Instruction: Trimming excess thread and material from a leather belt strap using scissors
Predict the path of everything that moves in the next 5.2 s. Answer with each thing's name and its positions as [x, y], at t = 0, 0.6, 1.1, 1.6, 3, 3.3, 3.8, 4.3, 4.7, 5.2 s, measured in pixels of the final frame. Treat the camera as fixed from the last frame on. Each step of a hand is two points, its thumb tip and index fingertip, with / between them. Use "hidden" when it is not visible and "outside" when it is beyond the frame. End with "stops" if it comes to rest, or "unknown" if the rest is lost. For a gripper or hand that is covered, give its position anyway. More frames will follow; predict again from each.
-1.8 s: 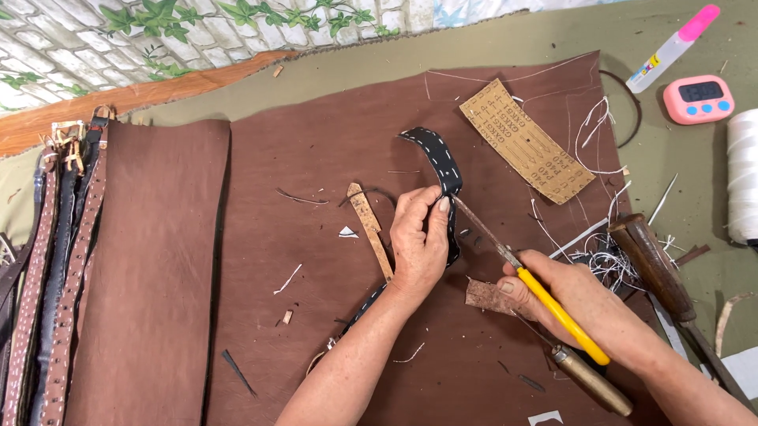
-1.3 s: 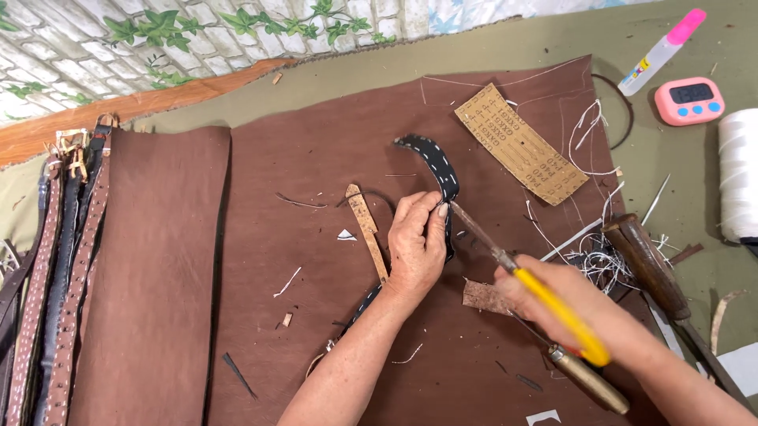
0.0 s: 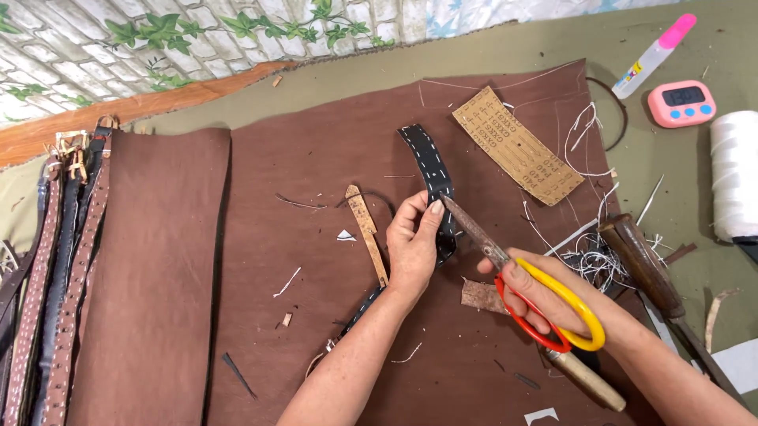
scissors with red and yellow handles: [514, 269] [517, 273] [517, 273] [524, 278] [518, 273] [516, 273] [522, 269] [525, 268] [545, 228] [533, 242]
black leather belt strap with white stitching: [445, 222] [435, 226] [440, 226] [441, 227] [439, 228] [438, 227] [437, 227] [437, 225] [477, 233] [486, 244]
left hand: [438, 204]/[441, 199] [422, 197]/[429, 195] [429, 200]/[435, 198] [428, 202]/[436, 211] [427, 208]/[433, 218] [428, 206]/[435, 218] [422, 206]/[433, 213] [424, 202]/[436, 208] [466, 220]/[471, 208] [488, 236]/[488, 226]
right hand: [505, 264]/[478, 276] [522, 272]/[489, 285] [516, 274]/[491, 284] [506, 301]/[532, 291] [510, 273]/[500, 301] [521, 262]/[493, 300] [543, 253]/[497, 296] [523, 269]/[501, 294] [522, 245]/[510, 227] [506, 249]/[500, 252]

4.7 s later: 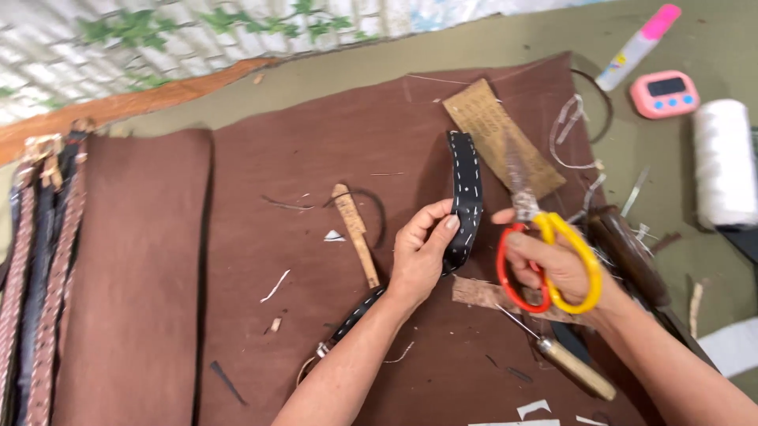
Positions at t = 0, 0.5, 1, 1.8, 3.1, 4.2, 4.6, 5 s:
scissors with red and yellow handles: [533, 221] [522, 236] [509, 263] [508, 268] [496, 263] [571, 216] [549, 244] [564, 218]
black leather belt strap with white stitching: [465, 228] [475, 239] [431, 228] [431, 229] [432, 230] [504, 243] [496, 248] [480, 243]
left hand: [454, 215]/[459, 203] [477, 231]/[476, 221] [427, 198]/[421, 193] [425, 202]/[425, 191] [424, 195]/[420, 187] [493, 252]/[495, 238] [489, 244]/[491, 226] [472, 227]/[474, 213]
right hand: [511, 239]/[498, 221] [496, 244]/[490, 247] [533, 249]/[481, 275] [530, 249]/[485, 298] [522, 259]/[461, 282] [516, 239]/[531, 199] [507, 262]/[524, 221] [516, 238]/[530, 209]

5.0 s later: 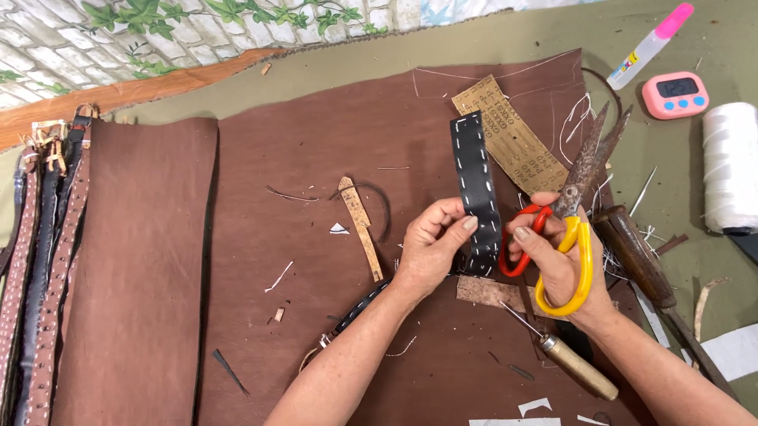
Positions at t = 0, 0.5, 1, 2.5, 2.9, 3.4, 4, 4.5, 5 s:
scissors with red and yellow handles: [568, 213] [555, 236] [554, 231] [561, 213] [494, 270] [495, 268] [497, 266] [504, 270] [508, 269]
black leather belt strap with white stitching: [483, 237] [498, 244] [476, 240] [420, 221] [427, 220] [430, 223] [431, 224] [439, 228] [442, 232]
left hand: [476, 221]/[478, 206] [496, 237]/[496, 224] [471, 217]/[472, 220] [403, 188]/[410, 191] [409, 185]/[411, 175] [416, 191]/[419, 179] [415, 190]/[422, 182] [424, 197]/[431, 192] [427, 200]/[432, 208]
right hand: [520, 233]/[534, 204] [511, 253]/[526, 215] [500, 250]/[519, 212] [534, 211]/[529, 198] [506, 267]/[461, 281] [509, 266]/[464, 279] [501, 266]/[471, 277] [498, 268]/[479, 286] [493, 266]/[486, 289]

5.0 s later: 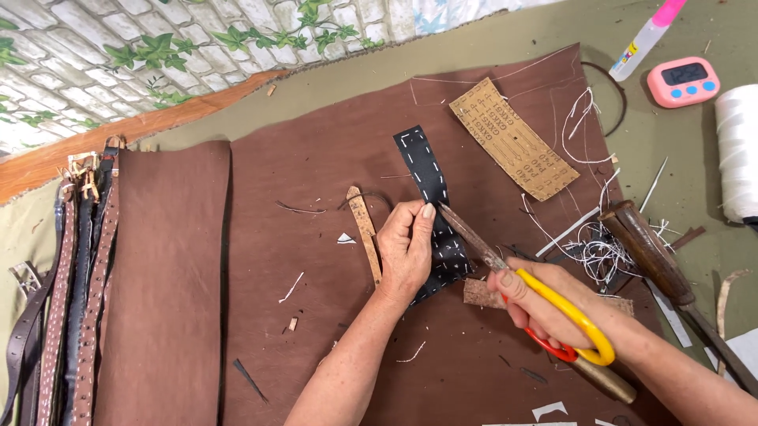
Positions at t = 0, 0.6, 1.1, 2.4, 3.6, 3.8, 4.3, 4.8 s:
scissors with red and yellow handles: [513, 273] [509, 266] [510, 267] [509, 264] [514, 275] [512, 278] [507, 285] [505, 287]
black leather belt strap with white stitching: [444, 239] [430, 237] [434, 238] [430, 236] [409, 242] [406, 244] stops
left hand: [428, 209]/[433, 216] [411, 199]/[420, 212] [417, 202]/[425, 212] [413, 201]/[424, 193] [415, 203]/[413, 212] [415, 204]/[411, 217] [411, 209]/[408, 228] [412, 210]/[407, 220]
right hand: [497, 271]/[493, 294] [485, 265]/[512, 306] [483, 273]/[510, 304] [483, 272]/[512, 306] [493, 291]/[504, 284] [495, 290]/[524, 282] [487, 303]/[503, 313] [486, 304]/[500, 314]

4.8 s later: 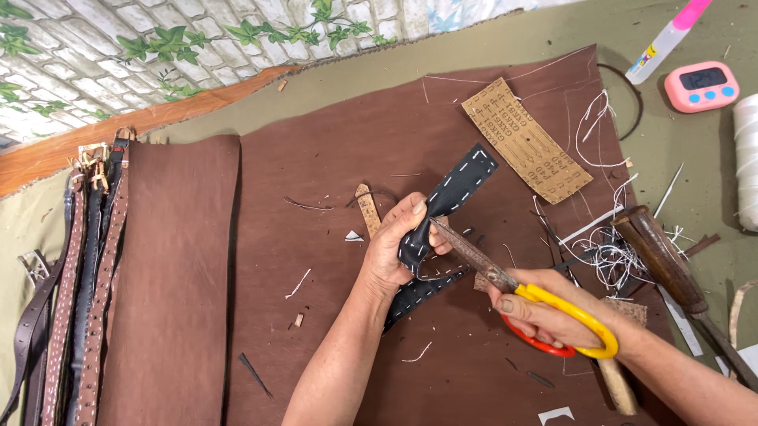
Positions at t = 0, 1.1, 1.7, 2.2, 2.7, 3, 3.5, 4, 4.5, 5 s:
scissors with red and yellow handles: [516, 288] [524, 284] [524, 289] [521, 286] [519, 287] [522, 285] [528, 289] [523, 294] [536, 283] [529, 283]
black leather belt strap with white stitching: [413, 246] [415, 240] [423, 249] stops
left hand: [425, 208]/[419, 217] [420, 201]/[418, 211] [430, 210]/[432, 225] [428, 206]/[428, 220] [422, 198]/[431, 205] [423, 199]/[425, 208] [425, 203]/[426, 210] [430, 203]/[431, 211] stops
right hand: [497, 304]/[510, 315] [540, 291]/[497, 305] [543, 283]/[497, 317] [558, 279]/[494, 309] [538, 286]/[497, 307] [540, 285]/[496, 306] [533, 291]/[503, 303] [498, 319]/[537, 299] [537, 287]/[521, 309] [555, 267]/[507, 314]

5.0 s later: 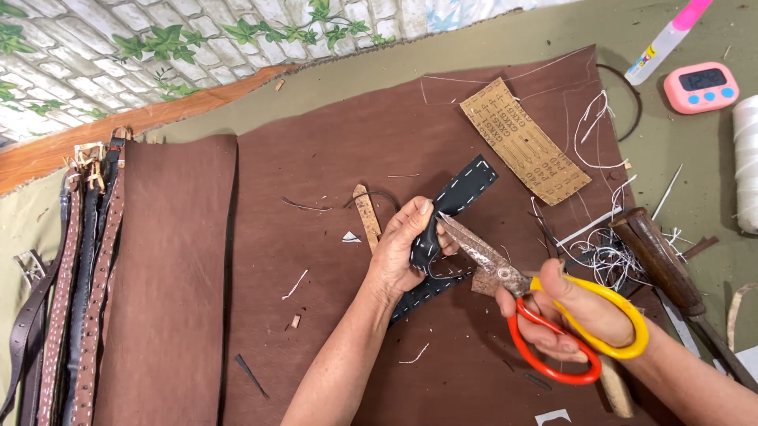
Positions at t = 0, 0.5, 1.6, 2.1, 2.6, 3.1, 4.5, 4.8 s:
black leather belt strap with white stitching: [424, 248] [426, 247] [424, 250] [417, 256] [429, 238] [435, 236] [452, 232] [451, 233]
left hand: [429, 206]/[428, 217] [430, 206]/[430, 219] [432, 210]/[434, 218] [431, 220]/[429, 232] [421, 200]/[428, 202] [421, 200]/[440, 202] [450, 208]/[448, 190] [447, 206]/[455, 196]
right hand: [554, 269]/[506, 316] [544, 272]/[501, 317] [520, 292]/[517, 313] [517, 310]/[519, 328] [544, 291]/[504, 297] [526, 286]/[500, 305] [498, 298]/[516, 278] [505, 304]/[552, 288]

